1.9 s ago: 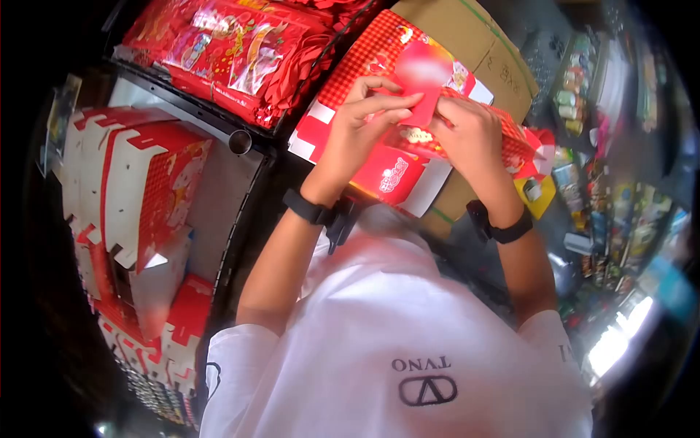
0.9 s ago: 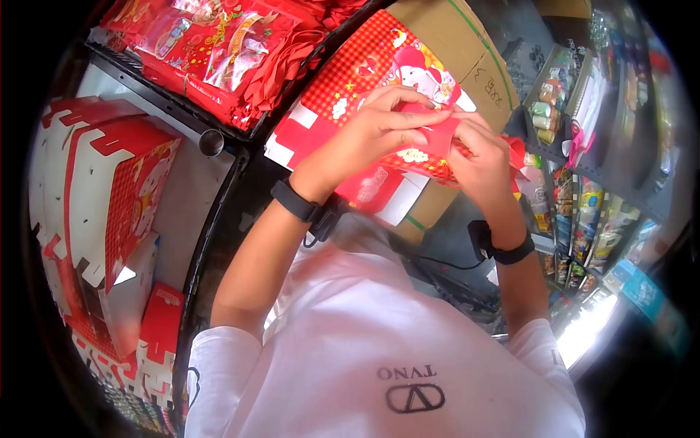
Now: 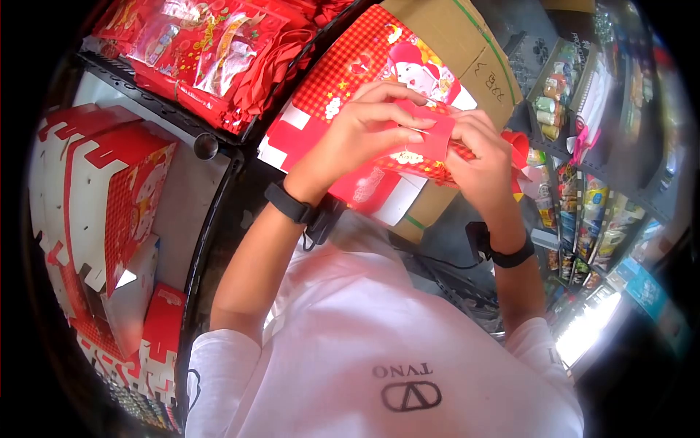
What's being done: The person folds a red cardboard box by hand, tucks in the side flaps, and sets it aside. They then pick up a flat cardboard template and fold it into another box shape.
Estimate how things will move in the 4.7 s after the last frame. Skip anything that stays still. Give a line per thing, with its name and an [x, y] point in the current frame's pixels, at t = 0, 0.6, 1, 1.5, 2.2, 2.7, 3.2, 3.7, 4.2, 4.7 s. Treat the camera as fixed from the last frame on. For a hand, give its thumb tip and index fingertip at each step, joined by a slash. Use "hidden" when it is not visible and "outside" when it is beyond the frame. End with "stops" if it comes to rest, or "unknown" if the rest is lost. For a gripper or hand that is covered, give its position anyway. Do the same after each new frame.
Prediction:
red checkered cardboard gift box: [429, 151] [424, 145] [424, 148] [427, 153] [500, 207] [490, 230] [456, 207] [453, 173] [428, 172] [421, 179]
left hand: [415, 146]/[428, 126] [411, 138]/[414, 105] [410, 140]/[414, 112] [407, 138]/[414, 111] [435, 218]/[452, 78] [398, 174]/[378, 71] [359, 146]/[359, 107] [406, 92]/[395, 28] [427, 175]/[380, 121] [434, 172]/[387, 120]
right hand: [441, 142]/[447, 134] [444, 136]/[449, 126] [445, 139]/[450, 128] [445, 142]/[450, 134] [566, 111]/[557, 94] [600, 213]/[614, 207] [544, 215]/[517, 181] [467, 258]/[492, 235] [461, 208]/[450, 162] [460, 198]/[439, 161]

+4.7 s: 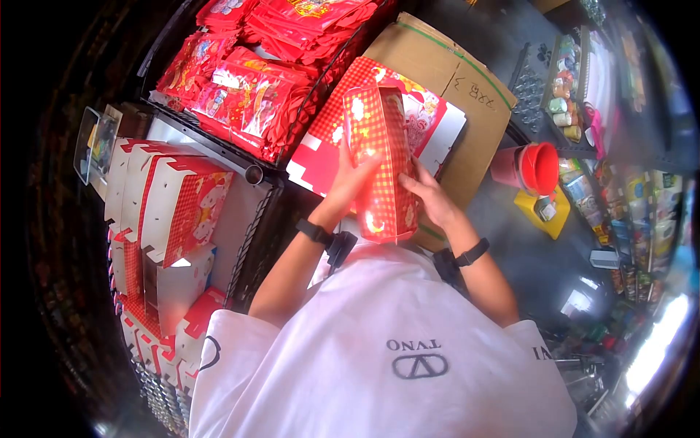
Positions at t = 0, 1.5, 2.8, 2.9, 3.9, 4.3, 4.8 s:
red checkered cardboard gift box: [380, 164] [376, 160] [382, 176] [383, 175] [390, 169] [397, 167] [400, 167]
left hand: [378, 152]/[353, 131] [375, 152]/[343, 138] [400, 166]/[404, 157] [400, 168]/[404, 159] [386, 152]/[384, 146] stops
right hand: [405, 168]/[401, 153] [375, 183]/[413, 179] [415, 180]/[427, 173] [415, 182]/[427, 177] [424, 178]/[428, 172] [422, 179]/[431, 174] [430, 180]/[435, 179]

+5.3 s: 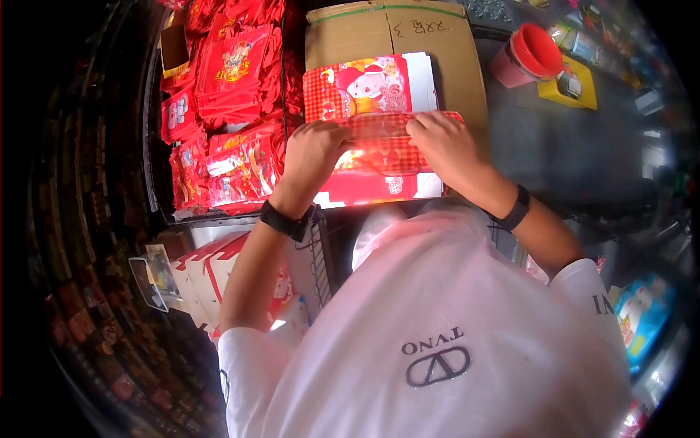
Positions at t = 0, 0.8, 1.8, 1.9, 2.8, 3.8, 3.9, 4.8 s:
red checkered cardboard gift box: [381, 142] [386, 144] [424, 155] [431, 162] [564, 159] [562, 159] [565, 159] [585, 162]
left hand: [352, 147]/[344, 140] [383, 147]/[385, 140] [414, 134]/[407, 122] [440, 134]/[433, 124] [533, 134]/[540, 120] [552, 133]/[555, 107] [559, 137]/[564, 112] [571, 115]/[573, 91]
right hand: [423, 137]/[416, 132] [421, 144]/[421, 142] [463, 144]/[465, 107] [460, 145]/[461, 112] [566, 193]/[582, 108] [570, 155]/[590, 122] [569, 159]/[591, 125] [595, 149]/[612, 110]

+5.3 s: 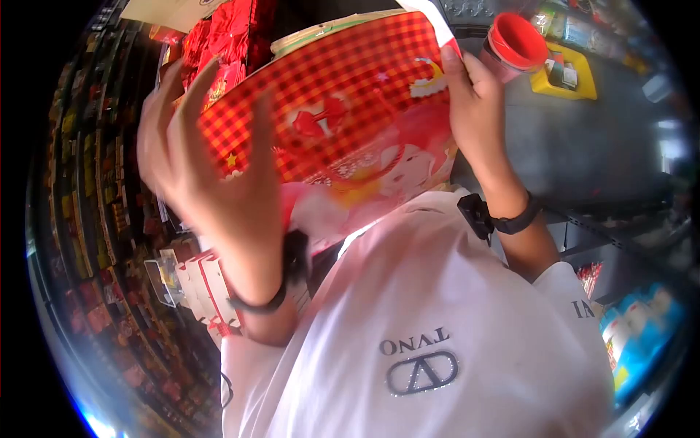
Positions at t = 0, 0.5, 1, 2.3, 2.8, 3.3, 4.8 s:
red checkered cardboard gift box: [334, 142] [306, 133] [303, 148] [354, 155] [375, 145] [397, 146] [315, 132]
left hand: [264, 92]/[216, 60] [220, 170]/[165, 127] [232, 174]/[178, 130] [291, 268]/[194, 149] [317, 281]/[211, 143] [321, 304]/[221, 166] [267, 175]/[244, 156]
right hand: [443, 49]/[434, 58] [453, 41]/[451, 27] [444, 56]/[448, 27] [494, 70]/[478, 53] [487, 78]/[483, 57] [482, 80]/[477, 60] [385, 119]/[384, 69]

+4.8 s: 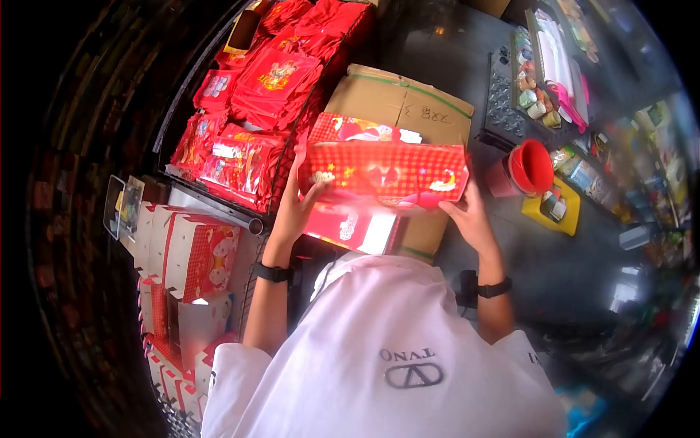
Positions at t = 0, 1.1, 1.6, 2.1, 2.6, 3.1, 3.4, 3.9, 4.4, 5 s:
red checkered cardboard gift box: [385, 178] [349, 167] [356, 205] [361, 249] [386, 258] [388, 275] [384, 272] [358, 287] [361, 289] [353, 308]
left hand: [320, 186]/[307, 155] [279, 175]/[295, 167] [283, 232]/[311, 224] [355, 298]/[333, 260] [381, 310]/[352, 269] [388, 342]/[388, 302] [325, 306]/[321, 287] [283, 327]/[270, 298] [286, 344]/[269, 312] [275, 343]/[264, 313]
right hand: [441, 200]/[458, 164] [403, 176]/[410, 178] [426, 216]/[433, 202] [403, 256]/[389, 242] [419, 272]/[430, 256] [401, 299]/[455, 267] [429, 307]/[457, 263] [448, 313]/[440, 274] [457, 316]/[449, 279] [452, 309]/[433, 286]

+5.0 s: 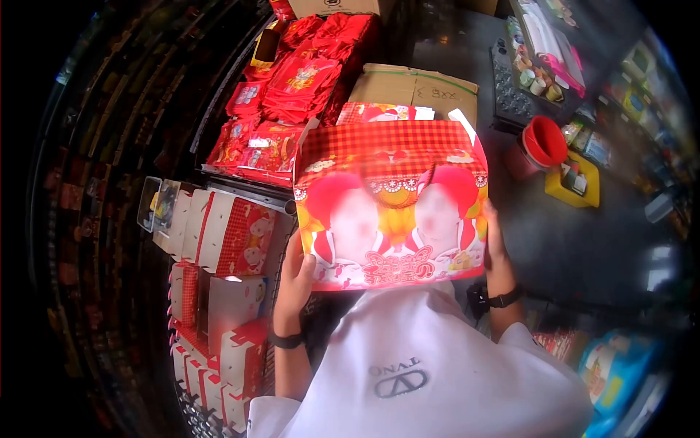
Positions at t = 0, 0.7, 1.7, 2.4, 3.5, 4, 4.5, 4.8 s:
red checkered cardboard gift box: [392, 206] [381, 213] [391, 232] [402, 230] [371, 227] [376, 250] [369, 249] [360, 227]
left hand: [313, 253]/[304, 229] [306, 270]/[302, 235] [364, 300]/[310, 216] [347, 297]/[310, 224] [263, 246]/[282, 229] [285, 256]/[306, 244] [287, 255]/[304, 243] [266, 255]/[277, 237]
right hand: [485, 200]/[464, 192] [483, 205]/[459, 184] [483, 176]/[478, 177] [499, 179]/[483, 185] [435, 268]/[448, 205] [428, 312]/[428, 279] [423, 311]/[425, 300] [446, 264]/[436, 255]

